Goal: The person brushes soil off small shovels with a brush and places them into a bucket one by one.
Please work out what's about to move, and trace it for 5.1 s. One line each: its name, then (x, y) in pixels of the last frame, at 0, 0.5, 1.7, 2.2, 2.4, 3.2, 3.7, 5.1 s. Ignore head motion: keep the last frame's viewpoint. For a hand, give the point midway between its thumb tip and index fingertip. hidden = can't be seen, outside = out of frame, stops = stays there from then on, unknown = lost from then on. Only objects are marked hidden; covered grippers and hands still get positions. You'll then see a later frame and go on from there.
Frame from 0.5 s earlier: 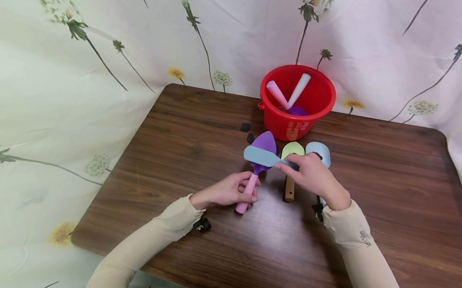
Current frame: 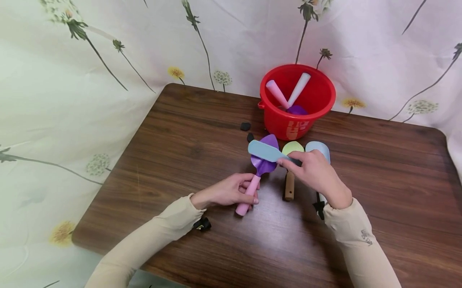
light blue brush: (274, 154) (289, 140) (291, 139) (270, 163) (274, 160) (291, 138) (270, 160) (279, 159)
right hand: (271, 164) (288, 154) (289, 153) (271, 173) (273, 170) (289, 152) (269, 172) (276, 167)

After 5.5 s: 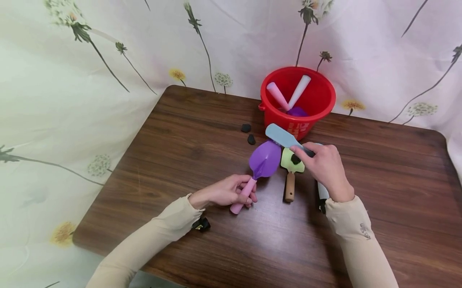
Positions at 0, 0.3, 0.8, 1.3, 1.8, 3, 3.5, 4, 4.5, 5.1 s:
light blue brush: (288, 141) (280, 147) (273, 155) (291, 141) (276, 169) (294, 141) (270, 170) (288, 147) (282, 163) (292, 159)
right hand: (286, 153) (279, 160) (271, 165) (289, 154) (275, 176) (291, 154) (272, 178) (288, 161) (283, 172) (289, 168)

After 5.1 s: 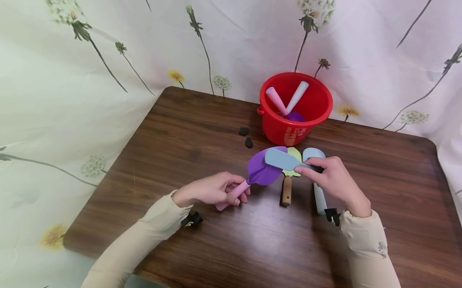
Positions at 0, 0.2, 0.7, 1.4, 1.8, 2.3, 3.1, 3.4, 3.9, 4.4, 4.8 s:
purple shovel with pink handle: (252, 178) (251, 178) (257, 168) (280, 112) (283, 111) stops
light blue brush: (291, 162) (295, 157) (315, 153) (325, 152) (324, 152) (324, 150) (338, 149) (335, 153) (327, 160) (324, 160) (323, 160)
left hand: (235, 199) (231, 197) (236, 186) (256, 121) (260, 110) (261, 107) (256, 162) (267, 185) (276, 186) (281, 191) (278, 200)
right hand: (288, 172) (292, 168) (311, 164) (322, 164) (320, 164) (321, 162) (335, 163) (331, 166) (323, 171) (320, 172) (318, 171)

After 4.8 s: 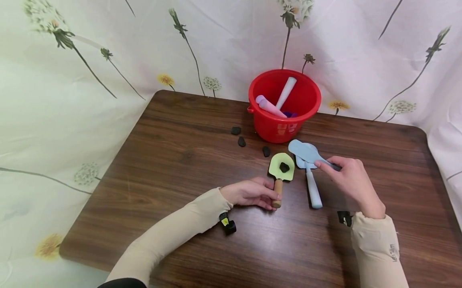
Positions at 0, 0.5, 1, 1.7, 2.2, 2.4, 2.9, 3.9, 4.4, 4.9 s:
light blue brush: (313, 155) (304, 155) (283, 173) (275, 180) (275, 171) (274, 168) (278, 155) (283, 158) (276, 173) (278, 168)
green shovel with wooden handle: (279, 179) (267, 186) (261, 187) (260, 192) (260, 195) (260, 193) (257, 192) (259, 187) (261, 186) (263, 187)
black soil clump: (284, 167) (271, 171) (264, 176) (263, 172) hidden hidden hidden (288, 162) stops
left hand: (271, 197) (261, 210) (256, 212) (253, 219) (254, 219) (254, 217) (252, 218) (249, 212) stops
right hand: (309, 167) (302, 168) (281, 181) (274, 187) (273, 178) (274, 174) (276, 164) (284, 166) (276, 179) (279, 176)

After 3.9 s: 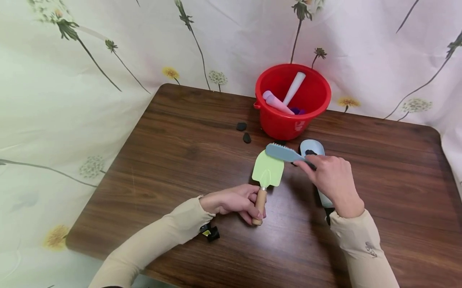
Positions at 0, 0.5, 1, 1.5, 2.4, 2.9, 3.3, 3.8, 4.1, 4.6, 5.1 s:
light blue brush: (290, 156) (282, 172) (284, 166) (289, 167) (293, 157) (286, 175) (297, 156) (282, 176) (285, 169) (292, 155) (277, 178)
right hand: (290, 165) (282, 178) (286, 175) (291, 178) (294, 171) (287, 186) (298, 169) (283, 189) (285, 182) (294, 172) (279, 190)

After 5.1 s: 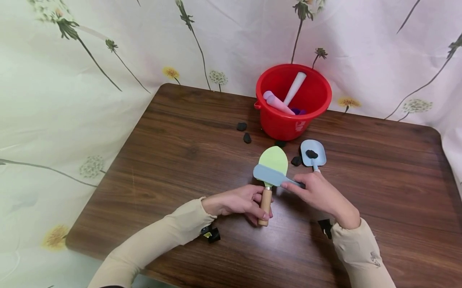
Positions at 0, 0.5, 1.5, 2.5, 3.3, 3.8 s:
light blue brush: (278, 178) (285, 164) (281, 173) (282, 175) (297, 156) (290, 175)
right hand: (280, 190) (285, 177) (283, 186) (284, 186) (299, 169) (293, 185)

